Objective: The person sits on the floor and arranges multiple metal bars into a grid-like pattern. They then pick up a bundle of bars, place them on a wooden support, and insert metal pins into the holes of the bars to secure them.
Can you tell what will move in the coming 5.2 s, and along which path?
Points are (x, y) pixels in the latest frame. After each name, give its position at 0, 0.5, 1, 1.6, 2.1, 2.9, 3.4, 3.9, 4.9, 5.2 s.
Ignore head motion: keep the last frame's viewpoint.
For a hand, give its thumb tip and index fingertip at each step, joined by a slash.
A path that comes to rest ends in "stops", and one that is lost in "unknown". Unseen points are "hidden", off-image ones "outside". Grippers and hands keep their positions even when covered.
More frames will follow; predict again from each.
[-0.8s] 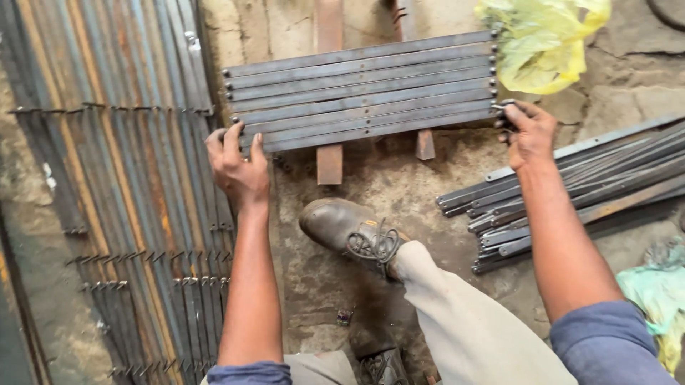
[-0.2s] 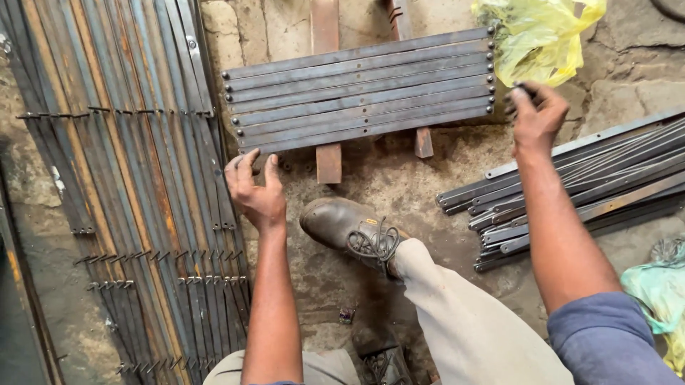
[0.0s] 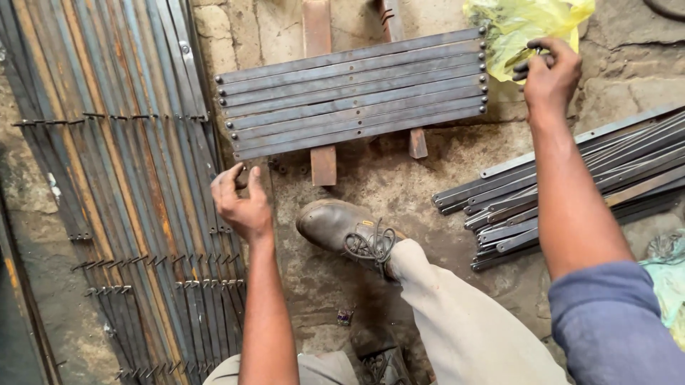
handful of dark metal pins: (534, 53) (540, 56) (569, 64) (563, 58) (563, 62) (375, 56) (260, 136) (245, 132) (268, 166) (267, 167)
left hand: (254, 170)/(241, 168) (266, 177)/(253, 174) (275, 182)/(262, 178) (275, 186)/(263, 184) (282, 186)/(272, 183) (390, 174)/(389, 172) (244, 190)/(239, 186) (238, 183)/(230, 180) (249, 176)/(243, 171) (244, 181)/(244, 172)
right hand: (535, 63)/(536, 42) (544, 68)/(540, 54) (562, 64)/(568, 45) (559, 66)/(556, 55) (562, 54)/(570, 52) (381, 45)/(383, 39) (250, 130)/(248, 130) (240, 142)/(239, 134) (261, 167)/(262, 161) (260, 169)/(259, 166)

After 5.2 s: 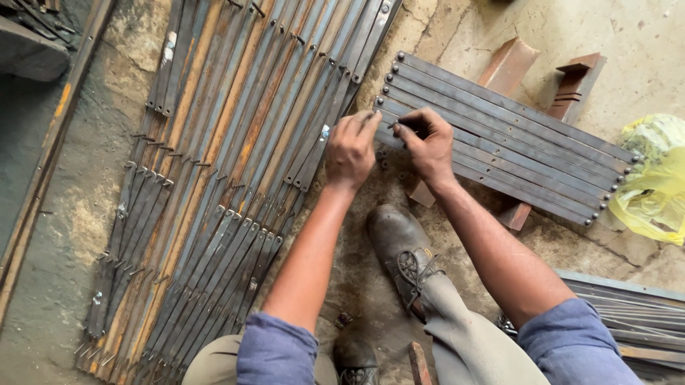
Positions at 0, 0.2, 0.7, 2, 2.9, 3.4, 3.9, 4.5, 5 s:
flat gray metal bar with holes: (478, 178) (478, 178) (478, 178) (469, 158) (285, 255) (189, 326) (119, 378) (211, 246) (230, 241)
handful of dark metal pins: (407, 127) (395, 134) hidden hidden hidden hidden hidden hidden hidden
left hand: (365, 124)/(373, 115) (343, 134)/(346, 118) (354, 148)/(353, 132) (362, 153)/(360, 142) (161, 373)/(144, 372) outside unknown
right hand: (397, 125)/(399, 122) (383, 133)/(385, 127) (373, 141)/(372, 131) (606, 180)/(621, 181) (605, 289)/(615, 255) unknown

